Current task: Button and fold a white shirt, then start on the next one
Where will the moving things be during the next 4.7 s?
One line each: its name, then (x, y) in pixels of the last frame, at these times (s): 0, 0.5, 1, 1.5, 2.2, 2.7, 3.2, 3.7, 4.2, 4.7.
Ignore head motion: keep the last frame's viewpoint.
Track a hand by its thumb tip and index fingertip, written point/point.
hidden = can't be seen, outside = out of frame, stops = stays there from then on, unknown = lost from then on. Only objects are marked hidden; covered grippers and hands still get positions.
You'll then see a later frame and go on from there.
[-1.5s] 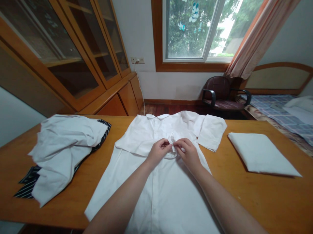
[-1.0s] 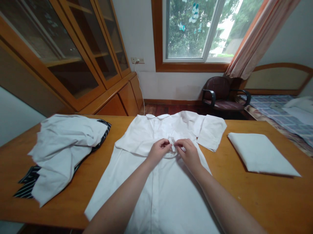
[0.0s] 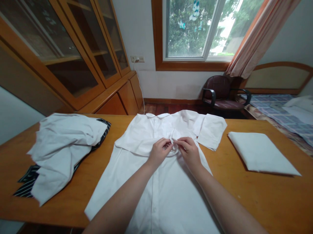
right hand: (179, 144)/(174, 143) (177, 144)/(175, 144) (178, 144)/(174, 144) (177, 144)/(177, 145) (177, 145)/(176, 146) (177, 145)/(176, 150) (176, 147)/(174, 141) (177, 148)/(172, 144) (176, 148)/(176, 148) (176, 148)/(174, 148)

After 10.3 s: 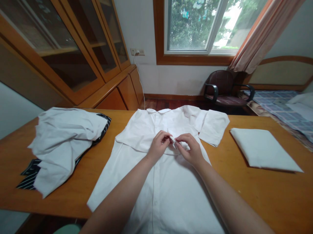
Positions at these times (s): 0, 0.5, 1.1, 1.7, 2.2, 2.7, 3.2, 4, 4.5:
white long-sleeved button-up shirt: (166, 165) (165, 165) (166, 168) (162, 168) (161, 168) (162, 169) (163, 169) (162, 171) (160, 172)
left hand: (170, 139)/(173, 137) (171, 143)/(176, 142) (167, 143)/(172, 141) (140, 125)/(148, 125) (135, 117)/(139, 116) (170, 141)/(170, 133) (169, 142)/(170, 134) (173, 156)/(177, 139) (138, 134)/(141, 120)
right hand: (178, 144)/(178, 141) (191, 133)/(186, 130) (192, 129)/(191, 143) (200, 190)/(198, 175) (191, 218)/(179, 197) (199, 141)/(201, 140) (205, 137)/(205, 140) (154, 208)/(152, 211) (188, 156)/(186, 156)

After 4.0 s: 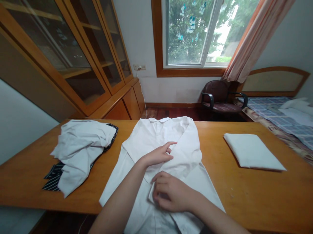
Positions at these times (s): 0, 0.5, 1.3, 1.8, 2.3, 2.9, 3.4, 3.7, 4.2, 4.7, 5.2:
white long-sleeved button-up shirt: (164, 171) (163, 172) (164, 173) (173, 173) stops
left hand: (173, 158)/(176, 144) (145, 140)/(146, 129) (156, 144)/(156, 137) (158, 153)/(158, 143) (159, 151)/(157, 141) (157, 156)/(164, 152) (162, 158)/(165, 158) (163, 163)/(167, 157) (161, 158)/(164, 158) (162, 154)/(162, 156) (162, 153)/(163, 153)
right hand: (159, 200)/(157, 203) (186, 159)/(185, 159) (192, 146)/(193, 137) (204, 143)/(204, 135) (193, 148)/(189, 147) (172, 158)/(171, 157) (170, 160)/(168, 160) (171, 160)/(169, 161) (171, 160)/(169, 161) (170, 160)/(167, 159) (165, 167)/(166, 162)

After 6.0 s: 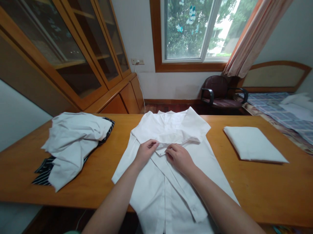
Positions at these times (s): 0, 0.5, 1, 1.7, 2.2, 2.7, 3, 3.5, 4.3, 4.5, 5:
left hand: (159, 144)/(159, 144) (161, 146)/(161, 147) (162, 147)/(161, 147) (162, 147)/(162, 148) (162, 148)/(162, 148) (161, 146)/(161, 147) (162, 146)/(161, 146) (162, 146)/(161, 146) (162, 146)/(162, 146) (162, 146)/(161, 147) (164, 149)/(165, 150)

